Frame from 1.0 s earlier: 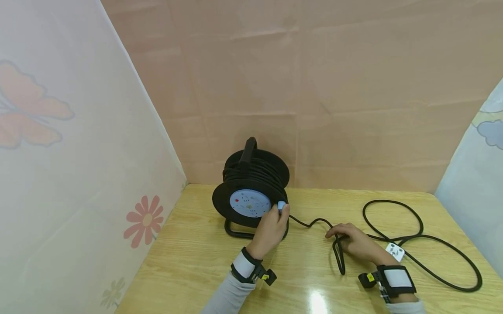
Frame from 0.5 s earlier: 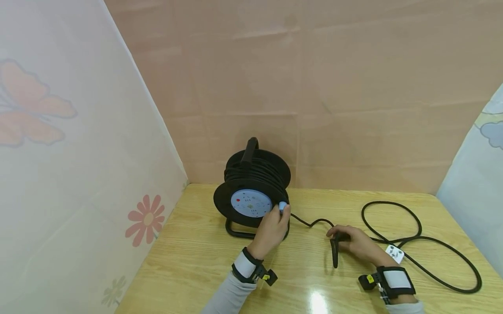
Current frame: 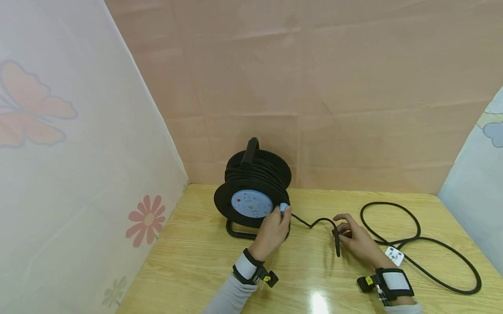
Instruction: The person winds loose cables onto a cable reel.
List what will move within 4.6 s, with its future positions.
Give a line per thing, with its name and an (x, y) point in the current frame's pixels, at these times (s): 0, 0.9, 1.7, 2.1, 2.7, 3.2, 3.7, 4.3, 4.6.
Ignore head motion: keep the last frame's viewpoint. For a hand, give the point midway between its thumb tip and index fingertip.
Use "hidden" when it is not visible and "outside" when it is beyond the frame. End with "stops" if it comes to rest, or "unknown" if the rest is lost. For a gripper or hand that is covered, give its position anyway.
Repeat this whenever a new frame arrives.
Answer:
left hand: (293, 216) (294, 221) (292, 225) (291, 227) (287, 231) (283, 233) (280, 233) stops
right hand: (338, 231) (336, 225) (337, 222) (335, 222) (338, 223) stops

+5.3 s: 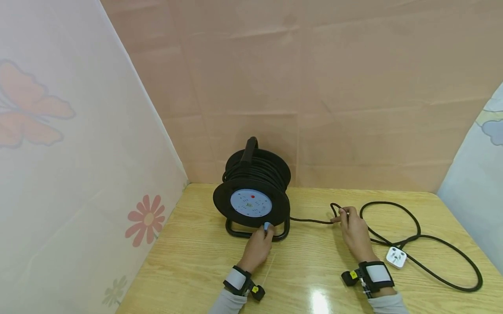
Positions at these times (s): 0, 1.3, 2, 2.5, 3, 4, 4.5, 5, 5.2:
left hand: (275, 233) (265, 236) (259, 236) (255, 236) (254, 235) (247, 233) (244, 231) (240, 230) (239, 229)

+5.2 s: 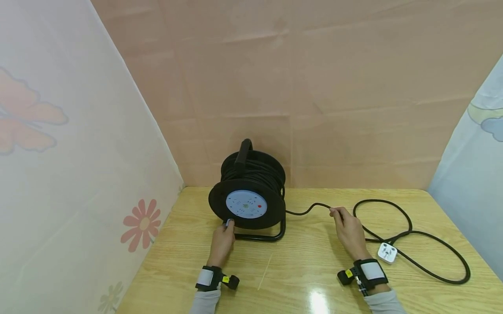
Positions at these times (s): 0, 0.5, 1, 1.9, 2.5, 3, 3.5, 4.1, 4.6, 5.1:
black power cable with white plug: (383, 241) (381, 239) (380, 239) (376, 237) (373, 235) (371, 233) stops
left hand: (235, 231) (231, 228) (227, 225) (223, 221) (219, 217) (219, 213) (218, 211) (217, 209) stops
right hand: (338, 213) (334, 214) (331, 218) (325, 222) (323, 226) (323, 229) (323, 231) (325, 231) stops

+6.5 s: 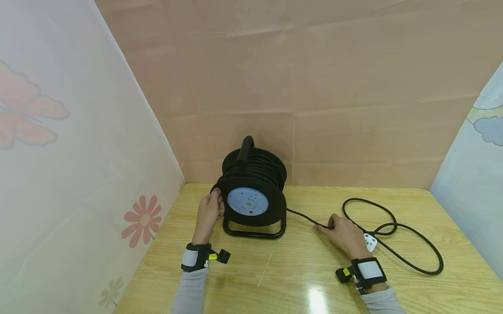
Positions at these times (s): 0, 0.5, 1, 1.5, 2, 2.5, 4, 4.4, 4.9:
left hand: (220, 199) (223, 197) (226, 195) (229, 194) (234, 193) (239, 192) (253, 194) (259, 195) (267, 198)

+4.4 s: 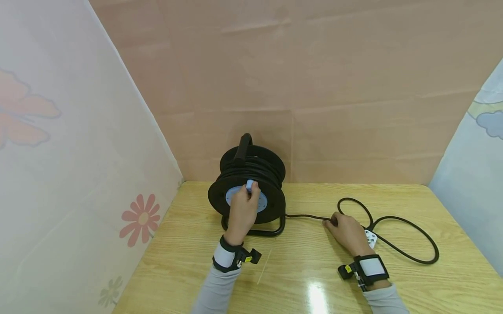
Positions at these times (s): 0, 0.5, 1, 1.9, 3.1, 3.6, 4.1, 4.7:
black power cable with white plug: (369, 229) (370, 229) (370, 229) (368, 228) (352, 210) (349, 208) stops
left hand: (258, 193) (266, 196) (276, 201) (286, 211) (287, 213) (287, 216) (288, 217) (287, 220)
right hand: (334, 227) (335, 228) (336, 228) (333, 227) (341, 225) (346, 219) (348, 222) (355, 217)

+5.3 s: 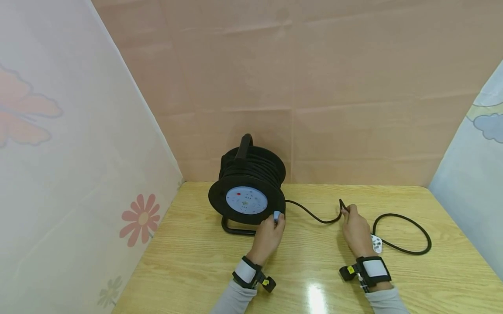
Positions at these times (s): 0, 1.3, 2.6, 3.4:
left hand: (285, 223) (274, 230) (260, 232) (251, 231)

